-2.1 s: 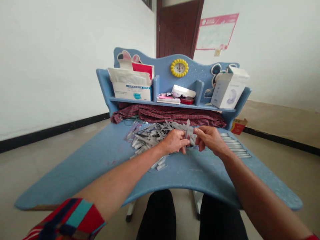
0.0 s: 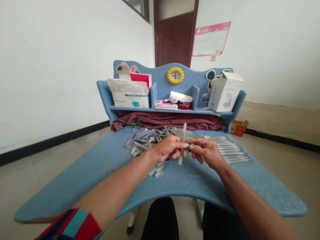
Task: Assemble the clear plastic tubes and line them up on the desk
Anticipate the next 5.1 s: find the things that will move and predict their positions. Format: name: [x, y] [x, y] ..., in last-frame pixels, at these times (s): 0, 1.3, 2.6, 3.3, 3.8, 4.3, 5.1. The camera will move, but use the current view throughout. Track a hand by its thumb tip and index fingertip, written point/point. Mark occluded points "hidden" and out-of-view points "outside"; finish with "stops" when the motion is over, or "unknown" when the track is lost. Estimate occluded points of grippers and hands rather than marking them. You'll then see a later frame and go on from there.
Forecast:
clear plastic pen tube: [182, 144] [181, 157] hidden hidden hidden hidden hidden
thin pen refill: [190, 145] [198, 135] [197, 138] stops
left hand: [190, 146]/[188, 151] [193, 160]/[187, 165] [190, 162]/[184, 165] [188, 162]/[182, 164] stops
right hand: [189, 147]/[186, 144] [201, 136]/[200, 136] [199, 140]/[201, 145] [196, 139]/[203, 149] [197, 139]/[201, 147] [196, 140]/[201, 151] [196, 140]/[201, 152]

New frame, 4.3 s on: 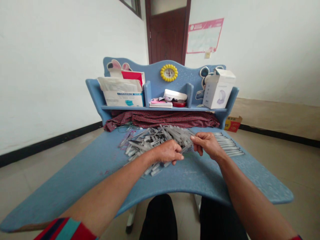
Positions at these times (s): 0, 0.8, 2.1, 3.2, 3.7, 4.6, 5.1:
left hand: [183, 159]/[177, 162] [182, 159]/[176, 161] [180, 157]/[176, 159] [180, 155]/[176, 157] [179, 152]/[176, 153] [183, 157]/[178, 161] [181, 158]/[177, 157]

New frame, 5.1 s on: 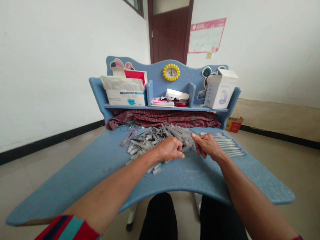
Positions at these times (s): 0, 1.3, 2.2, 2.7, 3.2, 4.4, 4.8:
clear plastic pen tube: hidden [177, 151] [225, 155] [236, 156] [229, 161] stops
left hand: [182, 157]/[178, 155] [185, 147]/[176, 150] [184, 144]/[178, 148] [182, 144]/[177, 148] [177, 140]/[174, 143] [175, 141]/[180, 136] [174, 142]/[179, 142]
right hand: [191, 135]/[198, 150] [187, 148]/[178, 145] [230, 141]/[225, 139] [229, 142]/[224, 138] [200, 144]/[198, 143] [182, 142]/[186, 145] [181, 145]/[185, 148]

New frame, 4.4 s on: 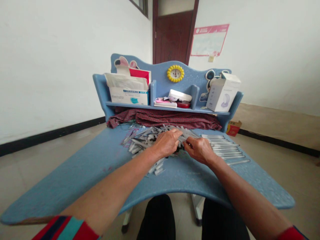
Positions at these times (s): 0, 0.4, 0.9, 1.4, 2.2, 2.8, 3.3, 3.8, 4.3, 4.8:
left hand: [178, 142]/[183, 137] [177, 142]/[181, 143] [183, 136]/[184, 135] [183, 137]/[182, 136] stops
right hand: [185, 143]/[188, 147] [184, 146]/[188, 149] [186, 146]/[190, 148] [179, 154]/[181, 151] [179, 152]/[181, 149] [182, 151]/[182, 149] [182, 152]/[181, 148] [184, 151]/[183, 151] [184, 152]/[183, 152] [188, 143]/[187, 140]

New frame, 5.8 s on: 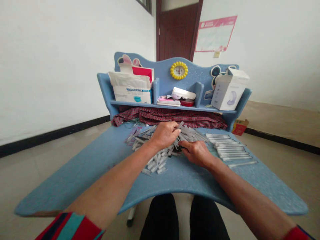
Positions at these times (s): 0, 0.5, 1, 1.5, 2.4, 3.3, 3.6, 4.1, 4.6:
clear plastic pen tube: [179, 127] [177, 126] [174, 127] [173, 127] [185, 137] [186, 136] [187, 137] [186, 138] [187, 141]
left hand: [179, 131]/[179, 132] [178, 130]/[178, 131] [172, 130]/[172, 133] [171, 130]/[171, 132] [183, 145]/[182, 146] [185, 142]/[185, 144] [185, 143]/[185, 145] [185, 145]/[183, 147] [186, 147]/[183, 150]
right hand: [184, 149]/[179, 146] [183, 141]/[181, 142] [209, 125]/[210, 127] [209, 126]/[210, 127] [198, 134]/[195, 129] [197, 137]/[197, 133] [196, 138]/[195, 135] [194, 138]/[196, 137] [194, 138]/[194, 138]

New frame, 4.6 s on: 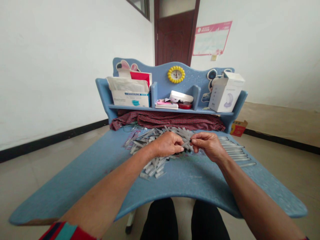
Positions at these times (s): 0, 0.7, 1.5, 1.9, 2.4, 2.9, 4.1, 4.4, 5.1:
clear plastic pen tube: [185, 144] [185, 149] [184, 148] [184, 148] [184, 148] [184, 149] stops
left hand: [183, 151]/[181, 153] [182, 156]/[181, 159] [180, 155]/[179, 157] stops
right hand: [192, 142]/[192, 141] [188, 147]/[189, 147] [186, 146]/[191, 154] [188, 145]/[188, 149] [187, 146]/[190, 151] [186, 145]/[191, 155] [184, 149]/[192, 157] [184, 151]/[191, 157] [183, 153]/[192, 159]

